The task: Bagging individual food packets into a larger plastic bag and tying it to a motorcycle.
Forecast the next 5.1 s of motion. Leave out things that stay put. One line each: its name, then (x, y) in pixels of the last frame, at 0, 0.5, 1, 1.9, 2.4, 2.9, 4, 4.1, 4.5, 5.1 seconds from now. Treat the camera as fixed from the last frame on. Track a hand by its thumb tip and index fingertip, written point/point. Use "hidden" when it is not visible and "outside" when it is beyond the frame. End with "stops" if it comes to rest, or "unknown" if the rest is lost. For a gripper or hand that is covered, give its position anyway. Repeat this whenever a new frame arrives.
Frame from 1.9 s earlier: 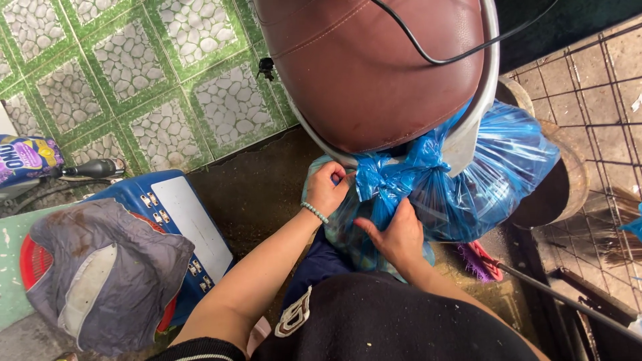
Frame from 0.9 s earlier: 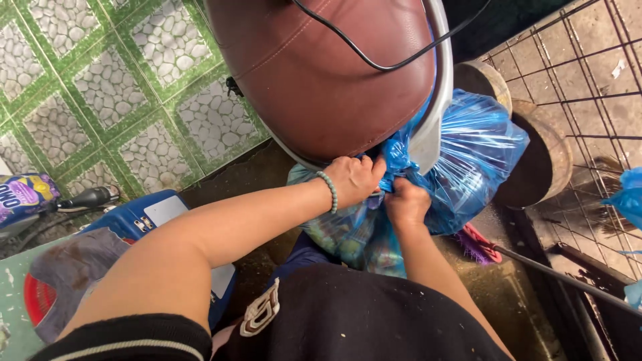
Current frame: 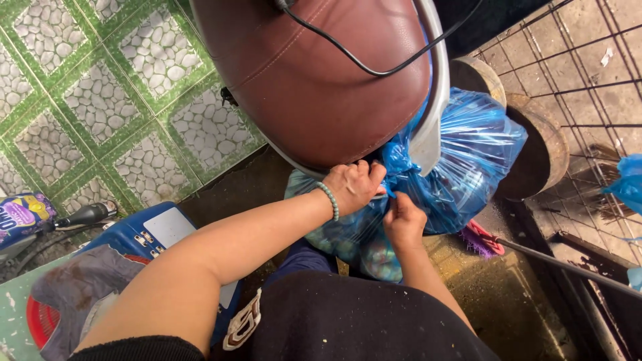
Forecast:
blue plastic bag of food packets: (351, 229) (339, 229) (339, 231) (338, 235) (334, 227) (323, 222) (321, 215) (322, 213) (323, 209) (386, 255)
left hand: (385, 191)/(373, 167) (377, 192)/(373, 171) (384, 191)/(375, 167) (305, 226)/(293, 202) (294, 198)/(282, 183) (201, 270)/(194, 267) (228, 184)/(224, 186) (261, 166)/(260, 169) (290, 158)/(308, 168) (316, 228)/(349, 244)
right hand: (394, 199)/(393, 194) (356, 194)/(368, 190) (338, 204)/(349, 185) (375, 209)/(380, 207) (373, 217)/(392, 225) (315, 275)/(326, 273) (348, 238)/(379, 233) (350, 232)/(370, 225) (351, 215)/(358, 205) (409, 204)/(412, 204)

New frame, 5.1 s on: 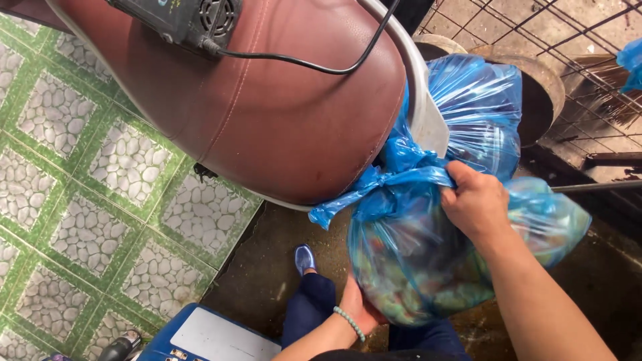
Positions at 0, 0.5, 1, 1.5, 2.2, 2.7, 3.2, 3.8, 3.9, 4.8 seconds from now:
blue plastic bag of food packets: (446, 249) (429, 251) (433, 252) (426, 248) (424, 249) (408, 256) (393, 253) (391, 252) (387, 250) (383, 249)
left hand: (354, 255)/(397, 257) (359, 255)/(386, 267) (358, 253)/(387, 267) (342, 250)/(345, 274) (408, 185)/(399, 184) (404, 184)/(401, 183) (409, 182)/(407, 177) (390, 199)/(405, 194) (384, 198)/(399, 190) (381, 199)/(395, 189)
right hand: (443, 182)/(446, 180) (419, 202)/(428, 181) (404, 202)/(414, 187) (421, 184)/(425, 176) (427, 195)/(432, 186) (396, 205)/(396, 196) (347, 218)/(382, 199) (383, 245)/(404, 218) (381, 239)/(395, 210) (366, 216)/(383, 197)

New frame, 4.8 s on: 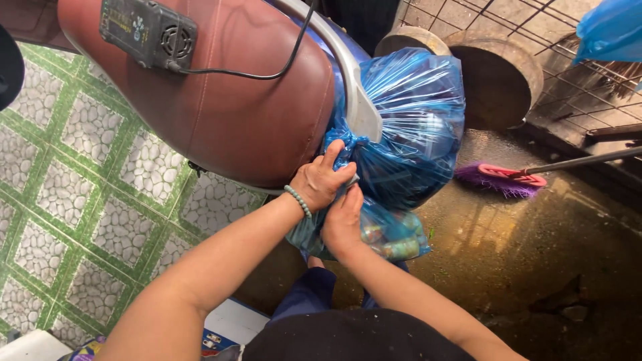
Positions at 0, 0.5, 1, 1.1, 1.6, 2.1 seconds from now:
blue plastic bag of food packets: (361, 229) (356, 227) (350, 217) stops
left hand: (343, 179)/(353, 169) (330, 192)/(341, 162) (312, 209)/(308, 178) (296, 226)/(288, 198) (210, 343)/(203, 327) outside
right hand: (339, 197)/(353, 179) (347, 224)/(344, 201) (366, 234)/(365, 214) (369, 243)/(369, 221) (293, 296)/(295, 275) (160, 312)/(163, 296)

